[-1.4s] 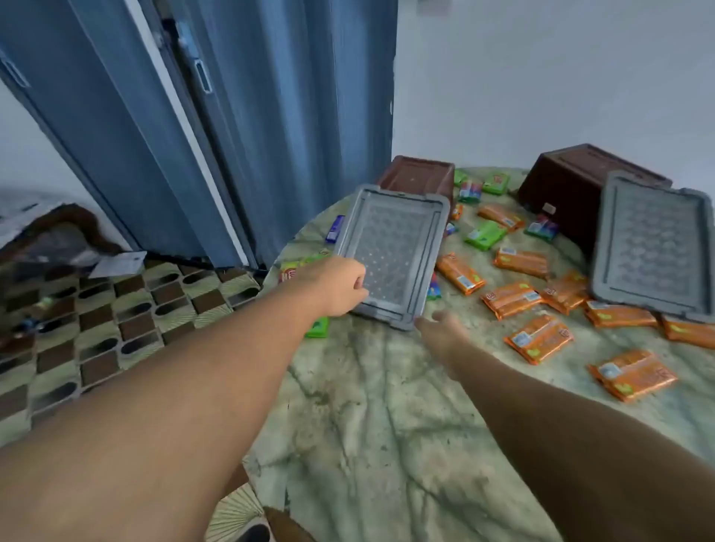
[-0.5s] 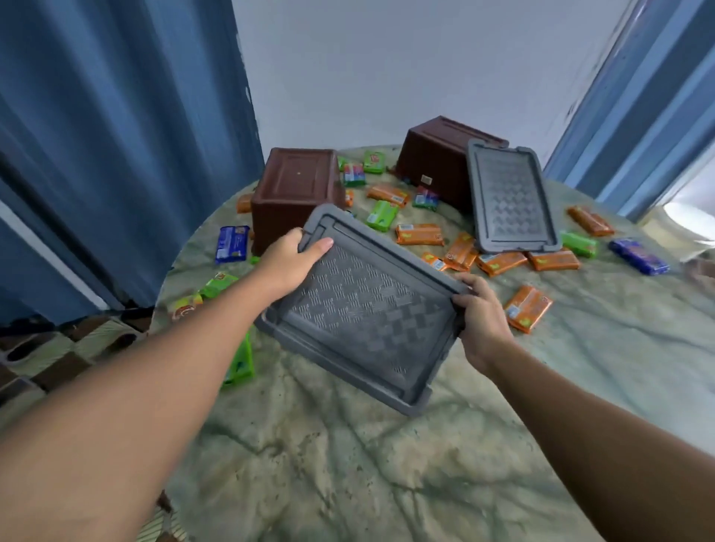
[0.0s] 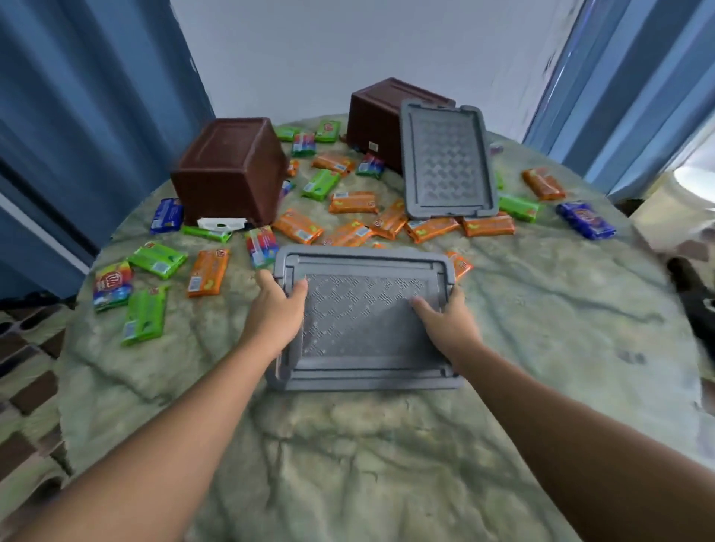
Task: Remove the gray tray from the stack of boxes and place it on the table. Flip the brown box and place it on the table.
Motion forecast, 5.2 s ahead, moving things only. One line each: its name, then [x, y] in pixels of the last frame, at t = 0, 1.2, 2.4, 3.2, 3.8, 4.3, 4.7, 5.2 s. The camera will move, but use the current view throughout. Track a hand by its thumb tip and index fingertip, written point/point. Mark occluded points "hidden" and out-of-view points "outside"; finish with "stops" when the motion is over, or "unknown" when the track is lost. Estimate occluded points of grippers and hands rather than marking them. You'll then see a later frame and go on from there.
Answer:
gray plastic tray lid: [364, 318] [562, 342] [519, 333] stops
brown plastic box: [230, 173] [230, 173] [230, 173] [227, 172] [218, 171] [201, 133] [196, 223] [189, 266]
left hand: [302, 277]/[280, 289] [366, 301]/[357, 322] [144, 168]/[135, 182] [213, 120]/[213, 109] [211, 116]/[214, 118] [120, 60]/[158, 99] [107, 173]/[135, 185] [75, 216]/[86, 221]
right hand: [409, 295]/[442, 289] [463, 315]/[467, 292] [232, 213]/[221, 217] [233, 192]/[235, 186] [235, 187]/[227, 173] [269, 194]/[256, 185] [293, 208]/[268, 223] [304, 252]/[285, 250]

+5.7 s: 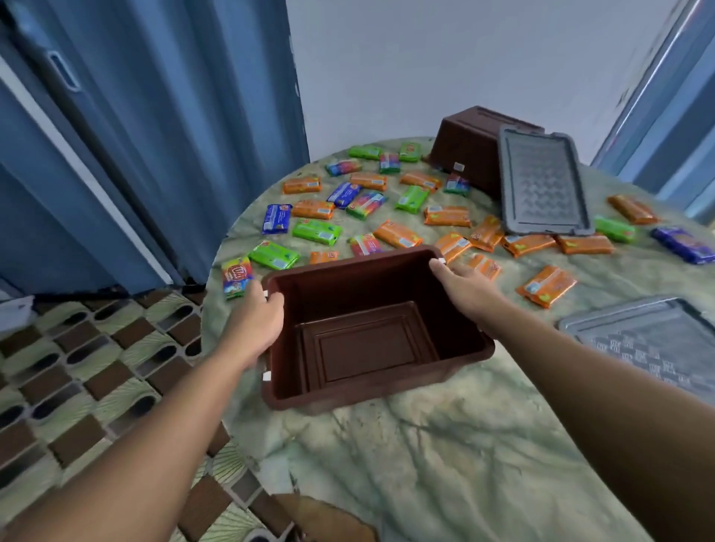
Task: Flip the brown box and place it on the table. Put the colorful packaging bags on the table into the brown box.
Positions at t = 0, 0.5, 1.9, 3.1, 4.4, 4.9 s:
brown plastic box: [371, 332] [373, 360] [367, 362] stops
green packet: hidden hidden [284, 297] [348, 363] [349, 355] [348, 382]
orange packet: [324, 257] [324, 257] [320, 279] [381, 349] stops
left hand: [272, 296]/[264, 295] [305, 310]/[288, 298] [292, 298]/[258, 287] [349, 385]/[334, 344] [344, 369]/[336, 343] [345, 353]/[321, 342]
right hand: [431, 254]/[435, 280] [391, 290]/[388, 252] [340, 277]/[308, 267] [388, 367]/[373, 326] [386, 351]/[371, 327] [389, 352]/[375, 329]

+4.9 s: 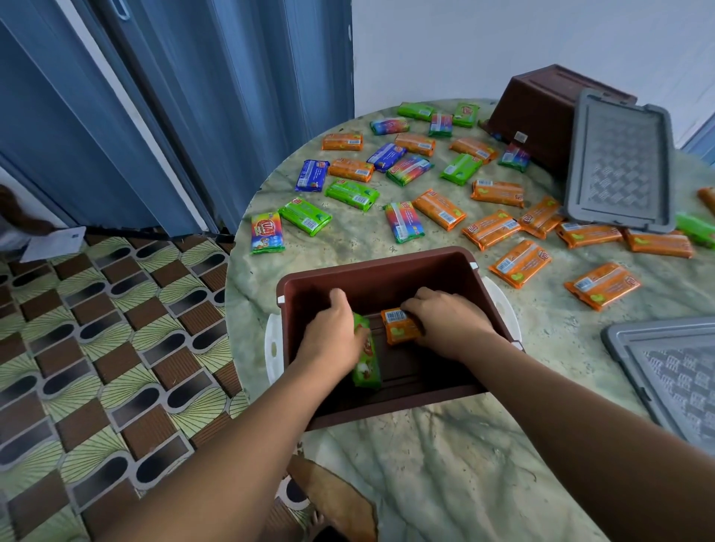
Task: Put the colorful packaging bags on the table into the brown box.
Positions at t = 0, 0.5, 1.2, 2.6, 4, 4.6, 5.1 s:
brown plastic box: [389, 338] [389, 338] [389, 338] [389, 338] [381, 338] [308, 285] [301, 281]
green packet: [365, 354] [374, 365] [369, 331] [370, 331] [314, 318] stops
orange packet: [401, 325] [401, 324] [401, 323] [410, 318] [374, 309] stops
left hand: [366, 326]/[342, 311] [349, 360]/[373, 332] [347, 344]/[349, 314] [338, 336]/[356, 318] [333, 281]/[314, 267] [281, 244]/[265, 225] [273, 214]/[257, 216]
right hand: [412, 331]/[400, 305] [415, 330]/[401, 306] [412, 333]/[403, 308] [417, 319]/[428, 285] [394, 266]/[392, 247] [322, 227]/[333, 219] [298, 215]/[308, 204]

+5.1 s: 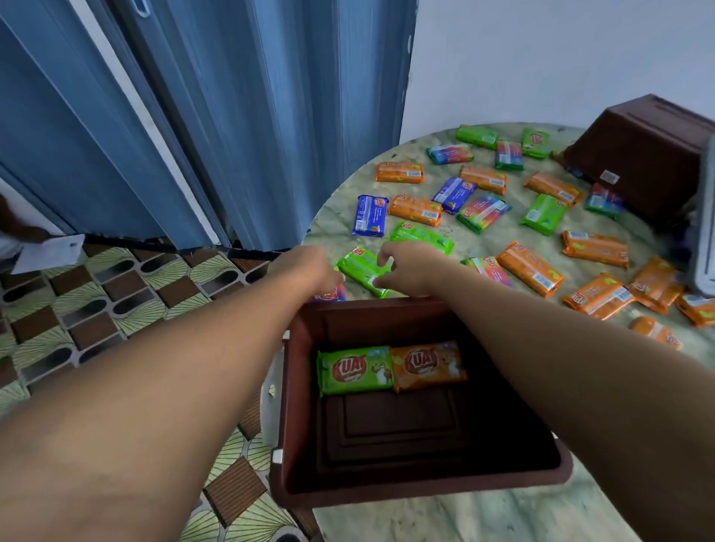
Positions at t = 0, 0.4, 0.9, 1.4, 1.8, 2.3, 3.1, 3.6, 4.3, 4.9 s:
rainbow packet: [331, 288] [341, 305] [349, 237] [371, 318] [367, 385] [373, 401] [375, 408] [381, 391] [376, 395] [381, 401]
green packet: [366, 270] [356, 269] [389, 241] [425, 329] [422, 387] [417, 391] [418, 389] [417, 387] [416, 385] [418, 375]
left hand: [341, 278]/[319, 278] [350, 301]/[320, 267] [365, 258]/[325, 233] [391, 369]/[360, 316] [371, 438]/[370, 376] [379, 423]/[378, 368] [379, 441]/[370, 394] [387, 430]/[379, 397] [373, 438]/[371, 382] [378, 440]/[387, 383]
right hand: [375, 282]/[382, 264] [362, 300]/[371, 249] [377, 263]/[409, 234] [424, 379]/[439, 316] [442, 433]/[422, 365] [440, 432]/[423, 363] [439, 421]/[418, 354] [438, 420]/[419, 353] [439, 422]/[422, 352] [426, 403]/[413, 369]

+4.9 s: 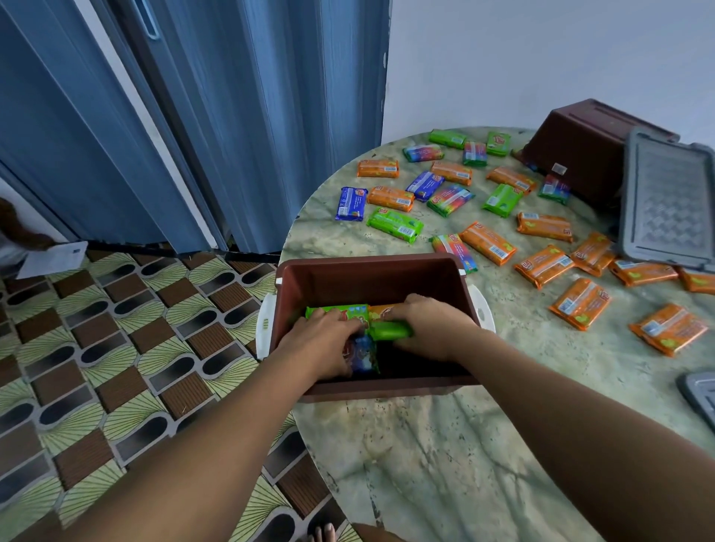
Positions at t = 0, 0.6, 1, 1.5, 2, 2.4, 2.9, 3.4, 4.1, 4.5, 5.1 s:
brown plastic box: [374, 326] [374, 326] [374, 326] [374, 326] [380, 327] [390, 300] [394, 288] stops
rainbow packet: [359, 352] [358, 354] [358, 354] [358, 354] [361, 308] stops
green packet: [390, 330] [403, 343] [397, 353] [395, 354] [414, 341] stops
green packet: [395, 225] [395, 225] [395, 225] [395, 225] [395, 225] [395, 225] [395, 225] [395, 225] [408, 228] [424, 209] [403, 235]
rainbow packet: [454, 251] [454, 251] [454, 251] [454, 251] [454, 251] [454, 251] [454, 251] [454, 251] [447, 249] [451, 230] [435, 256]
left hand: [353, 372]/[361, 329] [354, 372]/[361, 333] [352, 372]/[362, 334] [358, 367]/[363, 337] [321, 289]/[280, 263] [327, 248]/[329, 226] [346, 234]/[351, 209] [400, 201]/[387, 215] [392, 239]/[406, 221] [418, 229]/[418, 195] [389, 259]/[408, 212]
right hand: [392, 341]/[383, 317] [397, 329]/[384, 315] [405, 356]/[389, 319] [397, 358]/[387, 336] [437, 279]/[446, 249] [480, 290]/[481, 266] [483, 294]/[494, 271] [462, 234]/[476, 229] [435, 258]/[468, 238] [437, 238]/[471, 227] [415, 268]/[444, 234]

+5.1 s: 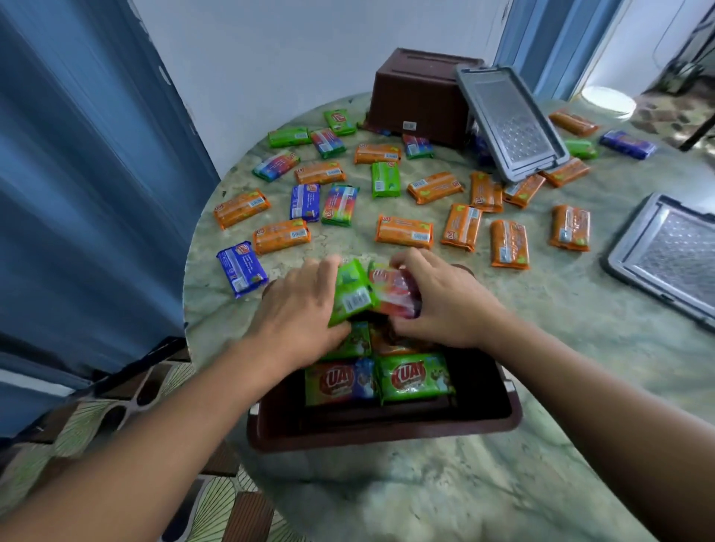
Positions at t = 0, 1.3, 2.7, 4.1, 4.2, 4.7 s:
brown plastic box: [382, 363] [382, 363] [382, 363] [379, 358] [370, 354] [314, 345]
green packet: [350, 291] [346, 321] [349, 337] [330, 339] stops
rainbow packet: [393, 291] [396, 328] [395, 316] [397, 332] stops
left hand: [350, 325]/[340, 262] [335, 302]/[345, 293] [343, 339]/[349, 329] [287, 295]/[272, 287] [271, 299]/[263, 292] [236, 293]/[217, 287]
right hand: [389, 322]/[392, 266] [398, 350]/[385, 295] [392, 299]/[394, 297] [398, 279]/[389, 258] [389, 275]/[379, 256] [325, 264]/[331, 257]

